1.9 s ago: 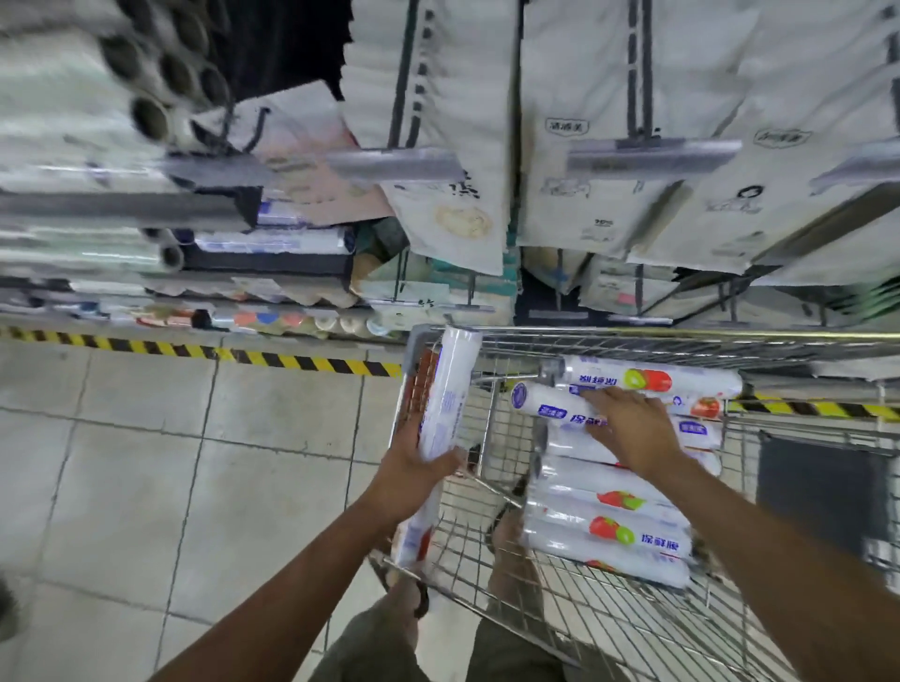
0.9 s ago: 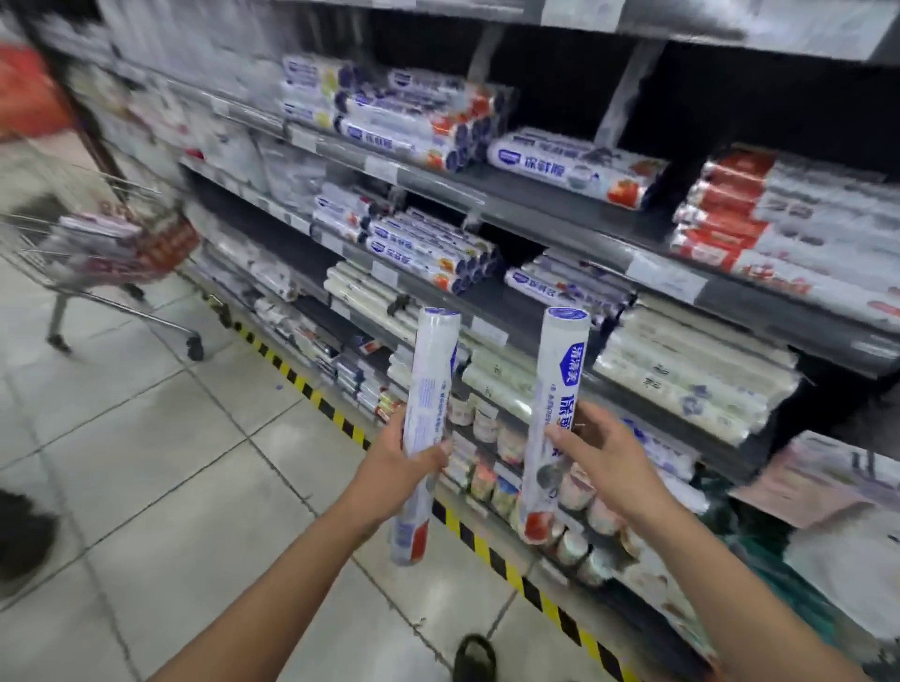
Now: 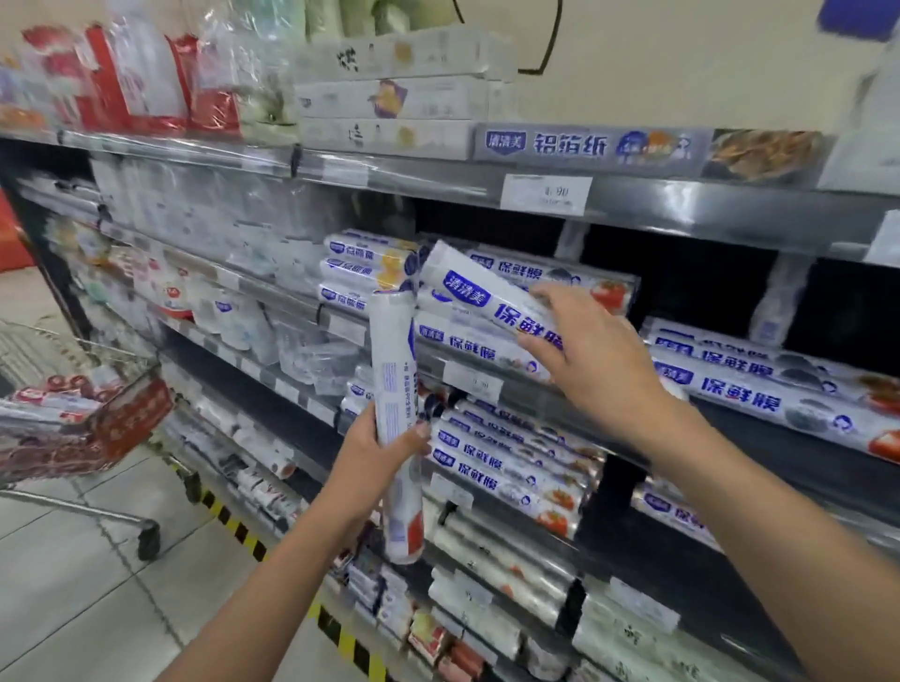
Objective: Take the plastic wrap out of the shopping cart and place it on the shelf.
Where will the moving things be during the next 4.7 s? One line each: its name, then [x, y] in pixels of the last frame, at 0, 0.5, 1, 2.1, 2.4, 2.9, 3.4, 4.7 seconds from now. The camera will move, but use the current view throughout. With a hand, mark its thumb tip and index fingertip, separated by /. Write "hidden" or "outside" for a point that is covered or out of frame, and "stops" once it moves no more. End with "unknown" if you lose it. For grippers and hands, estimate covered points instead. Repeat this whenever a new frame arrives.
white plastic wrap roll with blue lettering: [398, 426] [376, 339] [389, 312] [516, 287] [534, 293] stops
white plastic wrap roll with blue lettering: [541, 330] [528, 273] [488, 268] hidden hidden hidden hidden hidden
left hand: [430, 424]/[417, 404] [378, 318]/[385, 315] [374, 283]/[397, 289] [439, 338]/[452, 322] [473, 390]/[485, 362] outside outside unknown
right hand: [521, 333]/[532, 287] [504, 276]/[514, 253] [443, 271]/[444, 269] [531, 300]/[535, 270] [565, 356]/[567, 332] outside unknown

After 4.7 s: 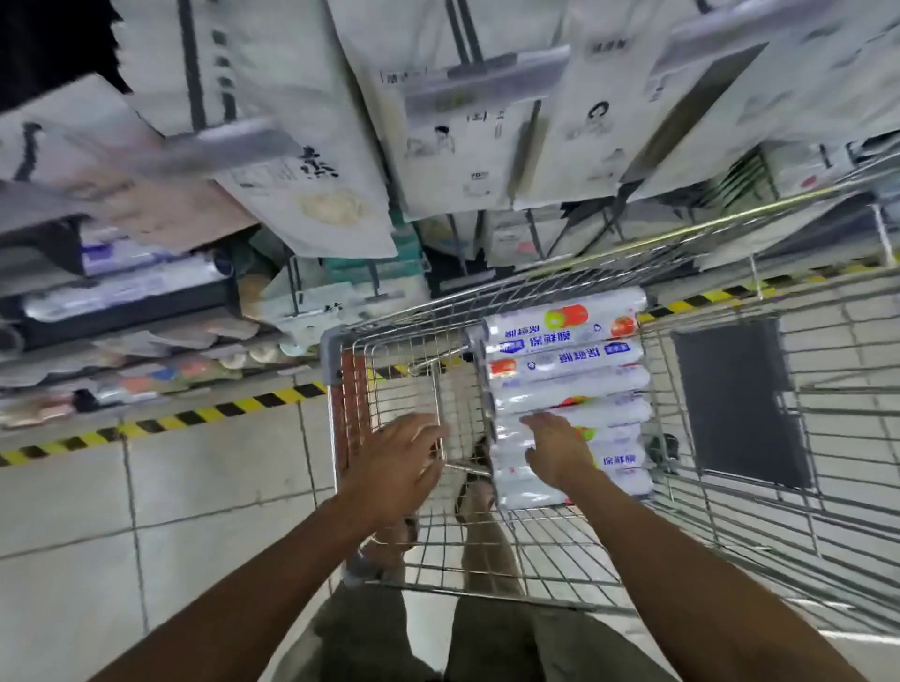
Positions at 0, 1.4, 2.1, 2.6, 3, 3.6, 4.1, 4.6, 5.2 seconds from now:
white plastic wrap roll with fruit print: [570, 415] [428, 451] [376, 440] outside outside hidden hidden hidden hidden
white plastic wrap roll with fruit print: [570, 385] [571, 392] [496, 378] outside hidden hidden hidden hidden hidden
left hand: [441, 459]/[445, 429] [462, 445]/[431, 432] [402, 447]/[372, 420] outside unknown
right hand: [531, 453]/[524, 420] [562, 415]/[548, 384] [492, 394]/[486, 344] outside unknown

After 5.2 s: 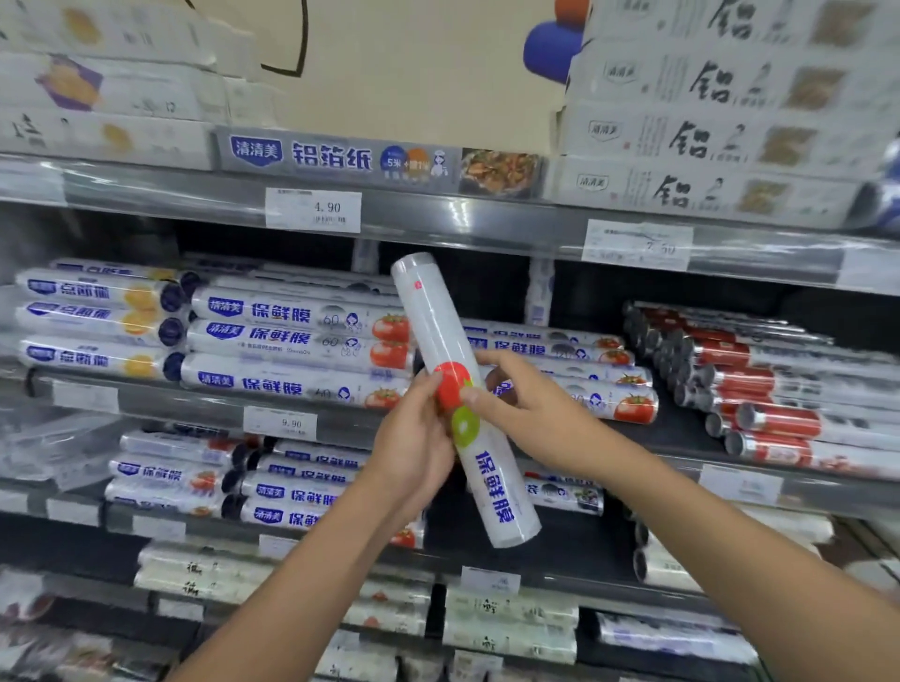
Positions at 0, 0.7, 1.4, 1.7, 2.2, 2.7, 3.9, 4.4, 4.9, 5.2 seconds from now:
white plastic wrap roll with fruit print: [465, 401] [554, 442] [551, 406] stops
left hand: [444, 371]/[469, 364] [477, 394]/[452, 346] [472, 454]/[470, 391] [475, 446]/[472, 379] [480, 448]/[471, 381] [676, 603]/[664, 524] outside outside outside outside
right hand: [464, 391]/[462, 362] [525, 428]/[512, 420] [539, 425]/[538, 382] [548, 412]/[541, 383] [564, 435]/[559, 378] [798, 628]/[781, 591] outside outside outside outside

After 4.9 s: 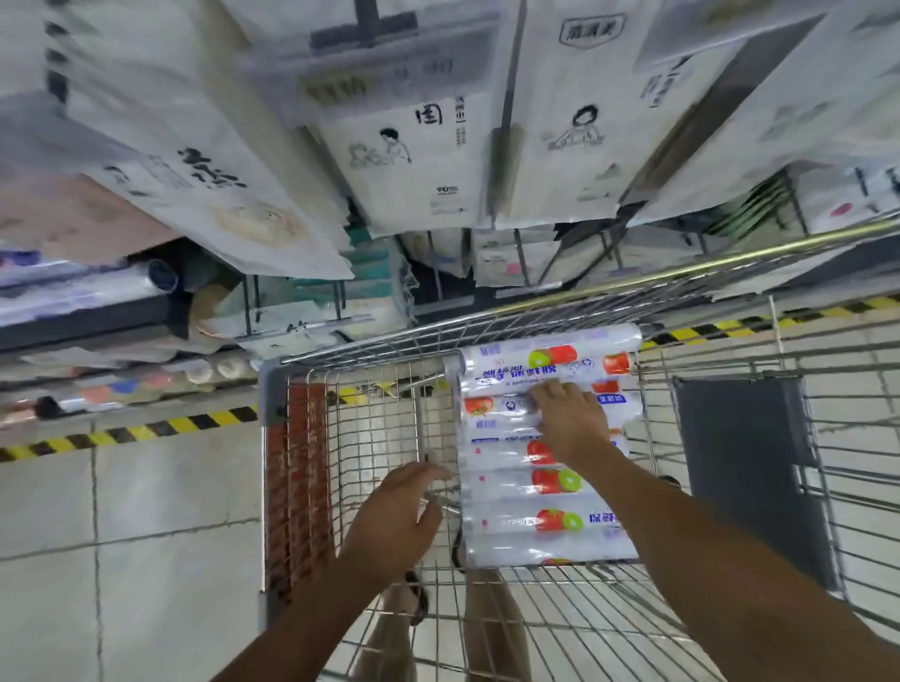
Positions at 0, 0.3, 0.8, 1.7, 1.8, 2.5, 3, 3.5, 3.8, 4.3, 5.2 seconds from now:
white plastic wrap roll with fruit print: [551, 406] [470, 447] [384, 511] [306, 555] [279, 568] outside hidden hidden hidden hidden hidden
white plastic wrap roll with fruit print: [551, 352] [551, 352] [554, 350] [525, 385] [529, 406] outside hidden hidden hidden hidden hidden
left hand: [436, 499]/[452, 474] [481, 520]/[469, 474] [416, 504]/[397, 478] [342, 537]/[305, 502] [314, 556]/[285, 523] outside unknown
right hand: [548, 427]/[537, 399] [474, 482]/[485, 455] [513, 341]/[502, 364] [529, 366]/[515, 389] [503, 405]/[496, 425] outside unknown

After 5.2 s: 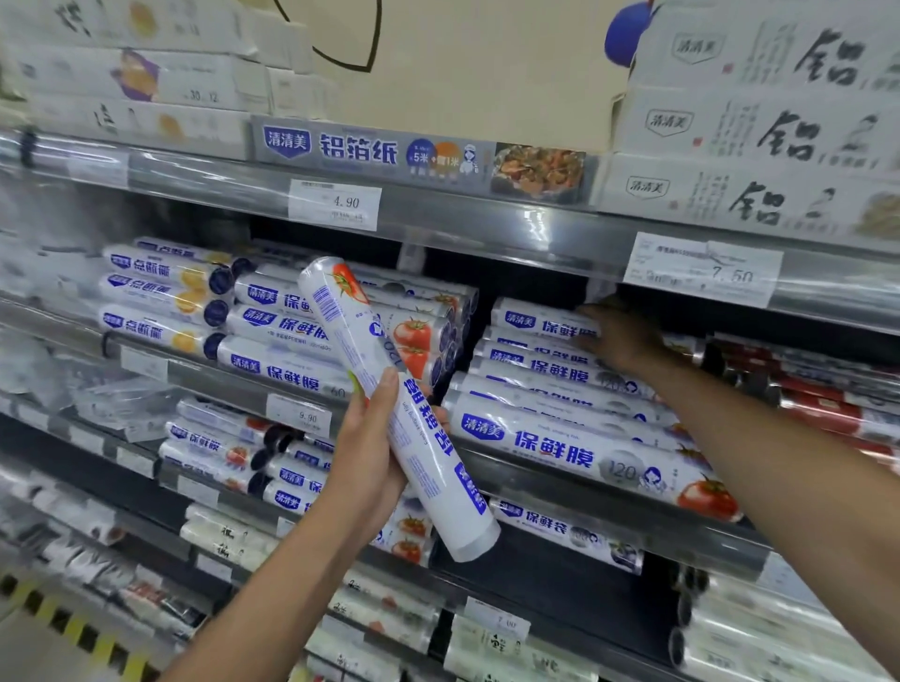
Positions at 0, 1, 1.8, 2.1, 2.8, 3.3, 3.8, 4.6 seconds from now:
white plastic wrap roll with fruit print: [399, 408] [523, 426] [493, 413] [490, 436] [540, 421] [590, 326] [581, 341] [639, 379]
left hand: [396, 375]/[409, 374] [468, 370]/[499, 368] [479, 408]/[481, 386] [488, 370]/[487, 351] [487, 443]/[486, 373] [565, 454]/[563, 389] [558, 456]/[549, 408] outside
right hand: [570, 340]/[578, 311] [549, 418]/[517, 438] [526, 466]/[533, 392] [549, 424]/[547, 372] [571, 454]/[584, 375] [591, 345]/[598, 312] [571, 353]/[577, 319] outside

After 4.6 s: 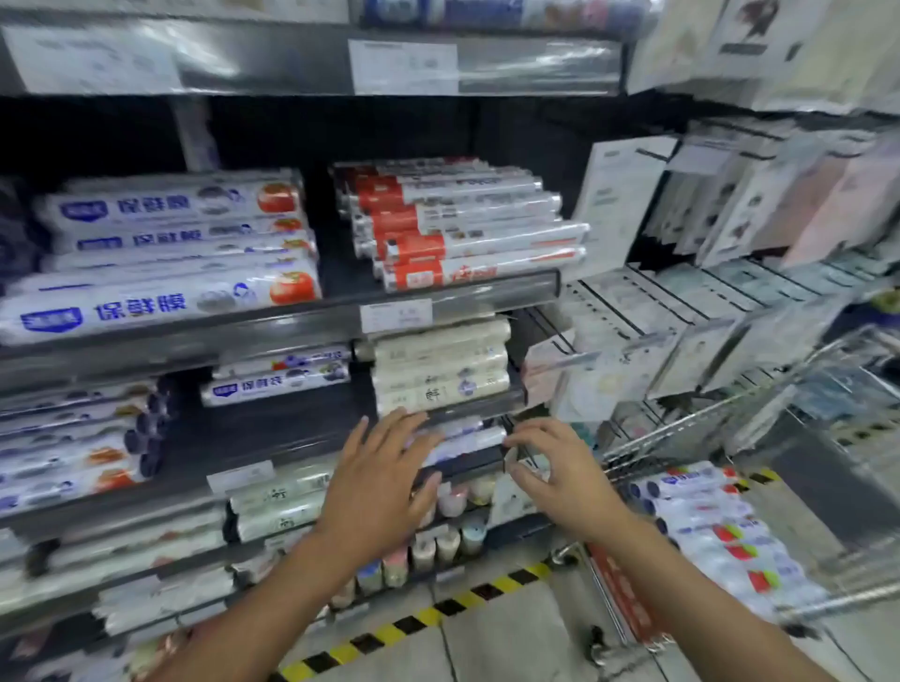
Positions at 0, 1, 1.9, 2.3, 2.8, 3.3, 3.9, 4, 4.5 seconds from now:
white plastic wrap roll with fruit print: hidden [689, 492] [689, 492] [694, 494] [703, 550] [689, 568] [688, 560] [689, 564] outside
white plastic wrap roll with fruit print: hidden hidden hidden hidden [717, 484] [703, 493] [719, 485] [725, 484] [737, 553]
left hand: [438, 475]/[438, 438] [809, 570]/[794, 549] [744, 518]/[719, 510] [735, 526]/[708, 521] [732, 513]/[705, 528] [713, 531]/[679, 544] [712, 522]/[683, 530] [713, 523]/[686, 533] [736, 680]/[676, 670]
right hand: [508, 462]/[504, 445] outside [719, 490]/[695, 471] [710, 496]/[687, 478] [726, 515]/[712, 513] [704, 507]/[688, 489] [724, 499]/[708, 482] [730, 501]/[714, 482] [731, 573]/[694, 532]

